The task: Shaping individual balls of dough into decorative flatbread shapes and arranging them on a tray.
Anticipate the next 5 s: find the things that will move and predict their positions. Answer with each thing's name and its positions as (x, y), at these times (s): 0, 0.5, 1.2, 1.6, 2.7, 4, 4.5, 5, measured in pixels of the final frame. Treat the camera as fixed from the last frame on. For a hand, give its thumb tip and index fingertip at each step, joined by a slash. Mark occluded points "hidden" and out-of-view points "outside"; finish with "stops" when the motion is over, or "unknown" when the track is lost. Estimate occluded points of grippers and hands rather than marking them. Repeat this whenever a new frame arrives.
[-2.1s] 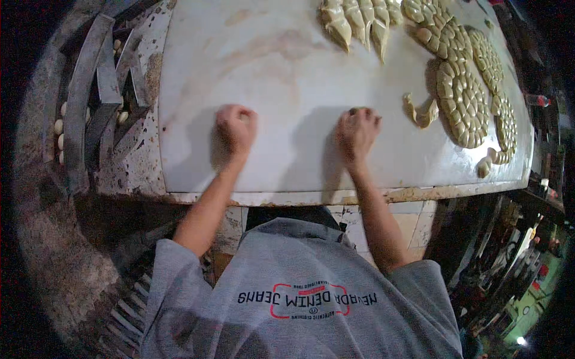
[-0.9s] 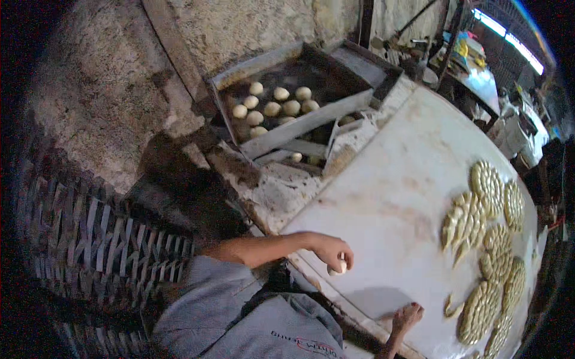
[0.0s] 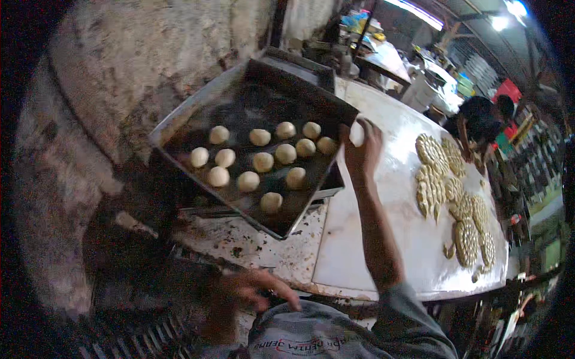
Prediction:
dough ball: hidden hidden (395, 225) (364, 263) (377, 241) (324, 175) (284, 155) (251, 138)
dough ball: (448, 251) (448, 251) (449, 245) (452, 252) (426, 249) (423, 250) (390, 67) (343, 120)
left hand: (274, 306)/(302, 296) (383, 255)/(379, 253) (405, 223)/(399, 219) (371, 264)/(364, 258) (388, 239)/(387, 240) (323, 185)/(330, 167) (260, 186)/(268, 142) (342, 290)/(344, 281)
right hand: (364, 138)/(368, 129) (442, 260)/(450, 262) (443, 239)/(447, 239) (451, 254)/(449, 253) (420, 246)/(423, 245) (429, 249)/(424, 242) (382, 78)/(391, 65) (404, 241)/(410, 241)

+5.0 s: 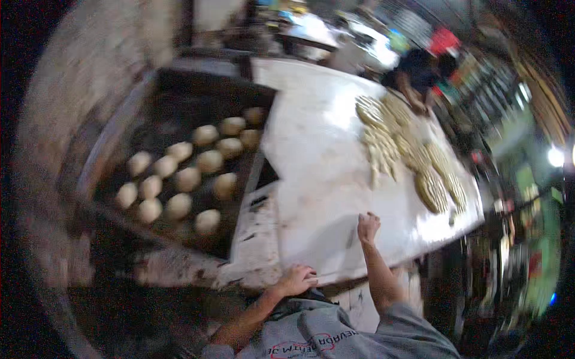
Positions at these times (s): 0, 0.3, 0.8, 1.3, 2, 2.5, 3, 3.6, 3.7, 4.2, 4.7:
dough ball: hidden (367, 180) (355, 165) (346, 233) (337, 241) (333, 230) (320, 224) (256, 190) (119, 156) (113, 188) (113, 188)
dough ball: hidden hidden (377, 171) (378, 168) (395, 229) (397, 226) (411, 229) (332, 201) (309, 192) (165, 138) (148, 151)
left hand: (316, 281)/(315, 271) (345, 243)/(343, 241) (363, 167)/(358, 168) (352, 222)/(348, 224) (344, 231)/(342, 222) (342, 229)/(339, 227) (329, 223)/(328, 222) (248, 214)/(251, 185) (133, 175)/(132, 158) (200, 338)/(216, 320) (327, 268)/(322, 248)
right hand: (363, 214)/(370, 211) (399, 225)/(401, 225) (398, 187)/(400, 188) (382, 164)/(384, 163) (393, 225)/(402, 218) (396, 221)/(399, 218) (407, 222)/(408, 221) (391, 229)/(390, 224) (387, 217)/(381, 209) (169, 121)/(176, 103) (389, 238)/(392, 237)

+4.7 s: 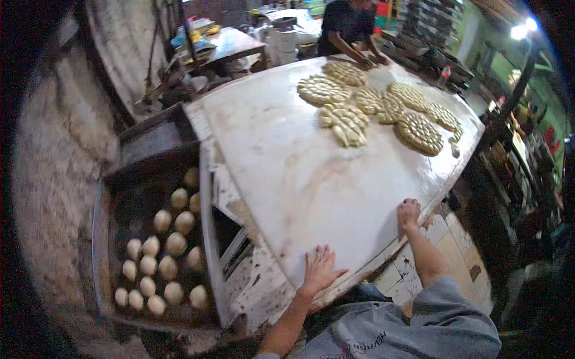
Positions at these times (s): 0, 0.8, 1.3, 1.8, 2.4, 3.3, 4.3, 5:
dough ball: hidden (326, 147) (323, 249) (336, 254) (323, 235) (329, 235) (302, 228) (329, 239)
dough ball: hidden hidden (348, 145) (378, 182) (365, 170) (397, 208) (404, 168) (403, 180)
left hand: (346, 271)/(333, 253) (331, 135)/(329, 143) (316, 241)/(320, 244) (347, 254)/(341, 249) (329, 224)/(326, 230) (342, 231)/(336, 227) (313, 225)/(314, 226) (340, 236)/(336, 233)
right hand: (400, 206)/(403, 203) (396, 161)/(397, 158) (348, 131)/(345, 131) (378, 175)/(377, 178) (365, 173)/(367, 164) (397, 204)/(400, 201) (401, 176)/(403, 174) (397, 180)/(399, 177)

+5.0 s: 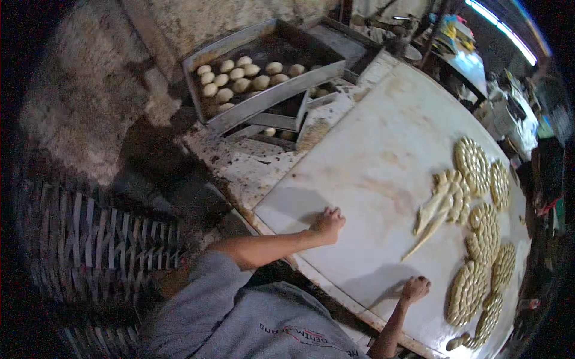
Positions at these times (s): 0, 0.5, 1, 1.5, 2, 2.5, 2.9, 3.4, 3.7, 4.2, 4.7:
dough ball: (331, 221) (255, 43) (266, 62) hidden hidden hidden hidden hidden hidden hidden hidden
dough ball: (416, 286) (370, 218) (282, 58) hidden hidden hidden hidden hidden hidden hidden hidden
dough ball: hidden hidden hidden hidden (418, 194) (342, 238) (341, 231) (348, 247) (405, 212) (421, 196) (334, 248)
dough ball: hidden hidden hidden hidden (436, 220) (439, 219) (394, 292) (394, 275) (400, 278) (403, 274) (409, 261)
left hand: (337, 230)/(339, 226) (271, 53)/(268, 41) (195, 187)/(225, 187) (346, 242)/(357, 223) (423, 203)/(422, 193) (349, 234)/(348, 232) (345, 246)/(350, 230) (358, 253)/(357, 249) (409, 221)/(411, 215) (429, 204)/(432, 193) (343, 247)/(341, 241)
right hand: (414, 280)/(418, 280) (370, 222)/(379, 213) (307, 49)/(316, 46) (397, 260)/(409, 266) (429, 220)/(440, 218) (434, 222)/(438, 218) (394, 287)/(401, 289) (392, 267)/(399, 265) (400, 276)/(405, 274) (402, 269)/(407, 270) (407, 258)/(411, 259)

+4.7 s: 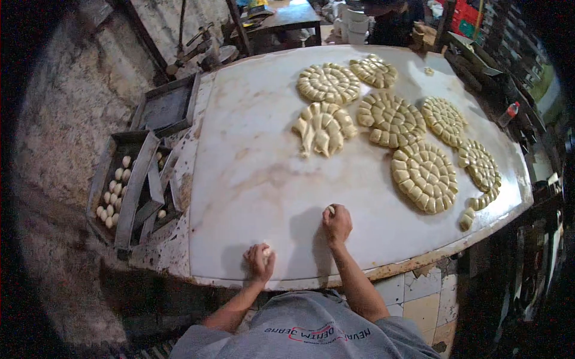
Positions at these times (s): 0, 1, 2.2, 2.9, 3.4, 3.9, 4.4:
dough ball: (265, 255) (277, 252) (244, 224) (284, 249) (235, 257) (276, 233) (235, 226)
dough ball: (332, 212) (302, 249) (363, 209) (310, 243) (354, 263) (335, 226) (357, 218)
left hand: (271, 249)/(266, 246) (285, 255)/(287, 247) (254, 222)/(251, 222) (283, 239)/(291, 243) (244, 253)/(239, 248) (281, 231)/(279, 232) (246, 224)/(241, 221)
right hand: (329, 211)/(333, 208) (286, 252)/(285, 251) (350, 211)/(355, 207) (291, 245)/(292, 237) (338, 260)/(345, 251) (319, 223)/(321, 222) (345, 217)/(348, 212)

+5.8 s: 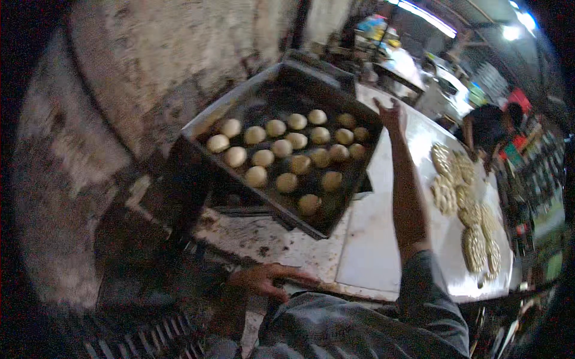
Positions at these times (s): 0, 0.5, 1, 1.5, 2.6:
dough ball: hidden hidden (445, 199) (440, 249) (437, 248)
left hand: (290, 302)/(312, 286) (393, 285)/(397, 269) (390, 255)/(389, 247) (391, 247)/(388, 245) (395, 235)/(392, 235)
right hand: (385, 102)/(394, 101) (444, 268)/(448, 268) (441, 197)/(445, 195) (439, 248)/(438, 250) (434, 248)/(438, 246)

